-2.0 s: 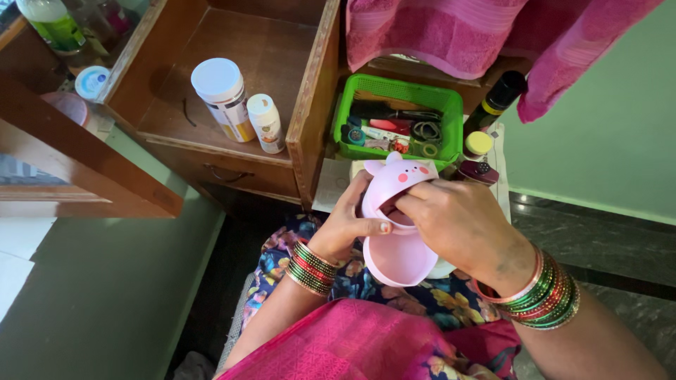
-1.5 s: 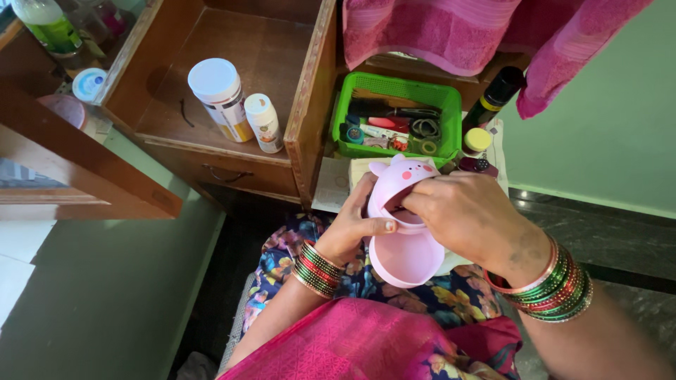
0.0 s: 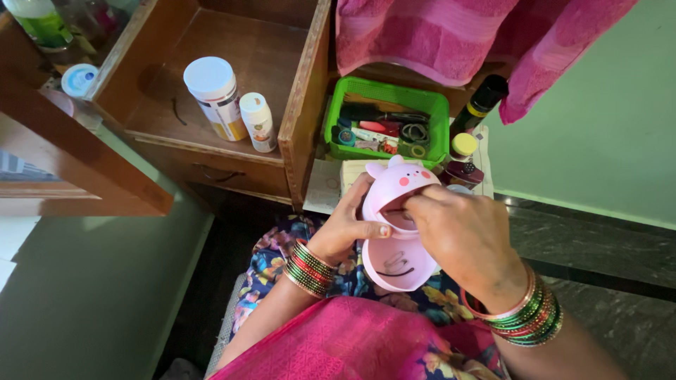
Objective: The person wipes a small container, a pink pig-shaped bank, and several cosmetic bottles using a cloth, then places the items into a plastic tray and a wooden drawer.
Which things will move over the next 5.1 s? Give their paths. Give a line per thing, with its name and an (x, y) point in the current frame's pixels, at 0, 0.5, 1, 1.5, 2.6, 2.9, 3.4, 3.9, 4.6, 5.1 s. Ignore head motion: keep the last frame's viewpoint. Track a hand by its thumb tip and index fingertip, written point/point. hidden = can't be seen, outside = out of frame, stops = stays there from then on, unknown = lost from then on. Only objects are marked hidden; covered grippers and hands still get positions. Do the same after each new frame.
pink pig-shaped organizer: (398, 216) (401, 216) (399, 210) (405, 216) (402, 220) (382, 198) (359, 155) stops
thin black hairpin: hidden hidden (415, 256) (362, 220) stops
left hand: (386, 232)/(391, 172) (392, 231)/(392, 175) (384, 225)/(387, 168) (393, 236)/(393, 174) (392, 239)/(396, 176) (370, 210)/(373, 161) (346, 161)/(344, 125) (347, 154)/(348, 123) (349, 160)/(353, 131) (353, 154)/(354, 120)
right hand: (415, 210)/(412, 214) (410, 202)/(411, 199) (426, 242)/(425, 228) (415, 213)/(419, 210) (403, 216)/(409, 213) (401, 226)/(403, 215) (416, 144)/(418, 138) (391, 145)/(390, 144) (387, 162)/(384, 149) (402, 162)/(402, 159)

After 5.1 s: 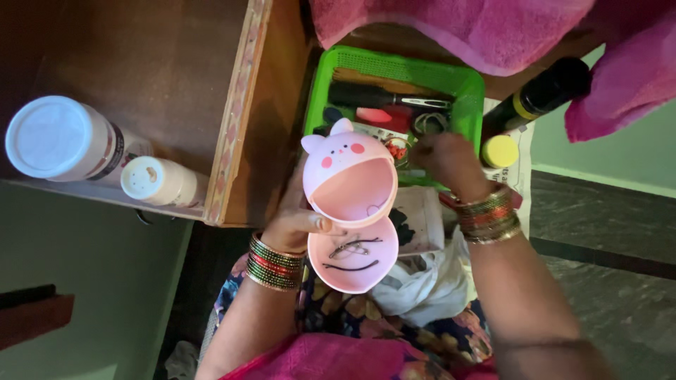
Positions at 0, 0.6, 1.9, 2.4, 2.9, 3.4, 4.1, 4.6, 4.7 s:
pink pig-shaped organizer: (351, 201) (348, 193) (347, 194) (345, 194) (345, 193) (351, 191) (344, 202) (328, 210) (327, 205)
left hand: (331, 222)/(341, 128) (329, 215)/(331, 134) (325, 214)/(330, 135) (323, 214)/(329, 136) (325, 213)/(331, 142) (332, 212)/(337, 133) (319, 222)/(333, 158) (298, 225)/(312, 171) (303, 222)/(314, 164)
right hand: (414, 156)/(415, 149) (395, 158)/(404, 153) (393, 149)/(401, 145) (403, 154)/(392, 146) (402, 149)/(408, 139) (384, 226)/(393, 208) (437, 147)/(445, 140) (419, 157)/(423, 130) (400, 176)/(397, 156)

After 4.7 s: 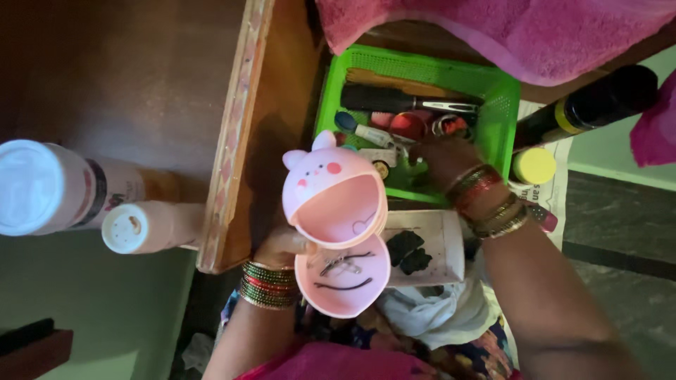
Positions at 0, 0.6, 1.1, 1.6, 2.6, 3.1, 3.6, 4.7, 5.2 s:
pink pig-shaped organizer: (337, 220) (392, 227) (441, 324) outside outside (307, 347) (293, 354) (333, 338) (321, 332)
white rectangular tray: (411, 248) (411, 248) (411, 248) (411, 248) (405, 222) (416, 274) (404, 359) outside outside
left hand: (310, 241)/(324, 172) (370, 262)/(370, 151) (422, 371)/(418, 241) outside/(467, 322) outside/(271, 277) outside/(282, 251) outside/(261, 254) outside/(312, 252) outside/(294, 243)
right hand: (416, 182)/(413, 160) (458, 263)/(431, 184) outside/(583, 369) outside (444, 215)/(467, 191) (474, 227)/(478, 219) (457, 224)/(473, 208) (332, 192)/(337, 185) (400, 198)/(409, 196)

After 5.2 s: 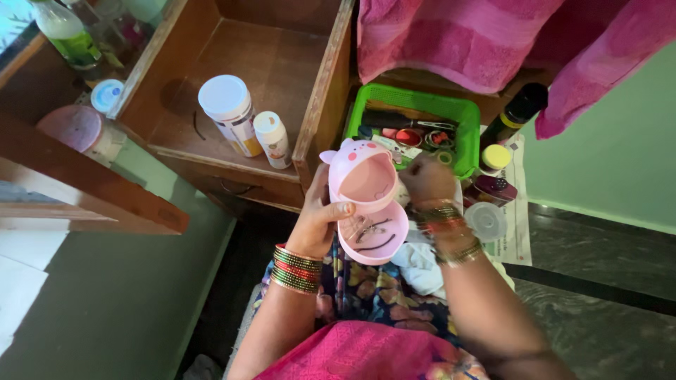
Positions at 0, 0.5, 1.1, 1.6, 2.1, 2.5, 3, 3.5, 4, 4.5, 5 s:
pink pig-shaped organizer: (367, 194) (390, 207) (414, 245) (414, 257) (433, 235) (378, 209) (399, 215) (563, 154) (500, 145) (447, 138) (447, 145)
white rectangular tray: (405, 201) (405, 201) (405, 201) (405, 201) (405, 201) (405, 201) (405, 201) (405, 201) (415, 191) (407, 191) (404, 197)
left hand: (351, 209)/(349, 157) (372, 212)/(369, 160) (391, 283)/(399, 180) (409, 282)/(412, 182) (427, 268)/(402, 181) (399, 235)/(369, 147) (407, 242)/(383, 166) (377, 204)/(360, 183) (373, 205)/(361, 191) (368, 212)/(356, 189) (354, 206)/(355, 179)
right hand: (405, 167)/(411, 165) (423, 229)/(429, 196) (408, 281)/(433, 174) (410, 271)/(422, 179) (441, 249)/(442, 163) (398, 226)/(408, 128) (395, 231)/(429, 153) (531, 170)/(625, 122) (475, 164)/(542, 125) (427, 155)/(466, 118) (445, 168)/(485, 124)

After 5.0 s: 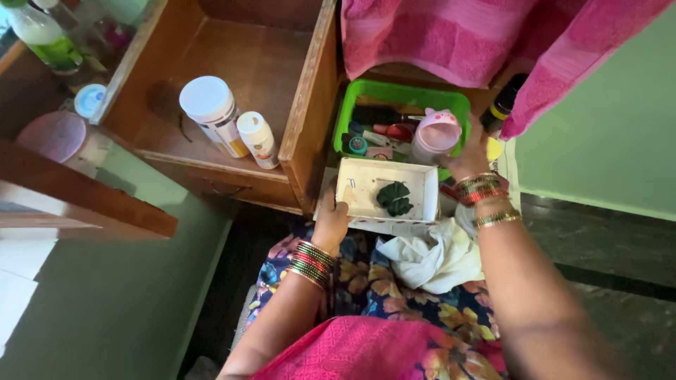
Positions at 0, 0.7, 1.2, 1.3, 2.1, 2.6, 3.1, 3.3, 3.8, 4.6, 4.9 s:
dark green scrunchie: (394, 198) (420, 188) (432, 163) (426, 172) (385, 219) (377, 216) (385, 216) (379, 206) (411, 187) (432, 127) (432, 127)
white cloth: (433, 260) (433, 260) (433, 260) (433, 260) (426, 266) (421, 238) (425, 238) (429, 270) (432, 256) stops
left hand: (342, 201)/(341, 174) (348, 207)/(344, 184) (357, 200)/(341, 182) (365, 197)/(340, 173) (373, 192)/(390, 196) (372, 194)/(384, 190) (380, 188)/(392, 188) (357, 176)/(380, 184) (365, 183)/(391, 174) (366, 181)/(380, 178) (338, 182)/(338, 168)
right hand: (432, 159)/(470, 113) (431, 192)/(415, 178) (447, 163)/(442, 154) (444, 171)/(435, 164) (435, 272)/(437, 257) (388, 247)/(401, 228) (407, 263)/(408, 236) (457, 263)/(447, 248) (416, 203)/(424, 178) (447, 140)/(444, 136) (431, 162)/(429, 157)

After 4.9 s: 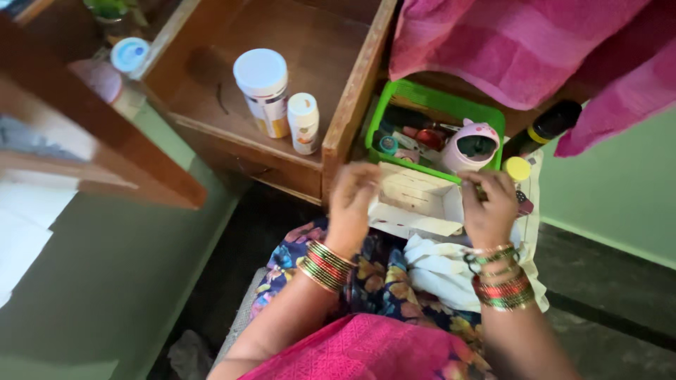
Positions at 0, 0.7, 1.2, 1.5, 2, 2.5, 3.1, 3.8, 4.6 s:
large white jar with yellow label: (264, 91) (263, 88) (270, 94) (275, 104) (428, 176) (437, 175) stops
small white powder bottle: (303, 123) (303, 123) (305, 107) (353, 95) (454, 184) (456, 188) (455, 185) hidden hidden
curved black hairpin: (220, 99) (220, 99) (220, 99) (220, 99) (220, 99) (220, 99) (212, 89) (408, 189) (524, 182)
left hand: (373, 187)/(377, 172) (298, 128)/(224, 77) (291, 124)/(261, 91) (315, 141)/(283, 107) (430, 204)/(411, 160) (421, 208)/(420, 170) (233, 115)/(215, 111) (400, 191)/(394, 180) (476, 187)/(481, 134)
right hand: (468, 181)/(467, 176) (448, 214)/(444, 205) (298, 143)/(303, 79) (342, 120)/(363, 63) (437, 196)/(458, 169) (441, 196)/(461, 169) (439, 195)/(462, 172) (437, 175)/(427, 155) (517, 196)/(519, 192)

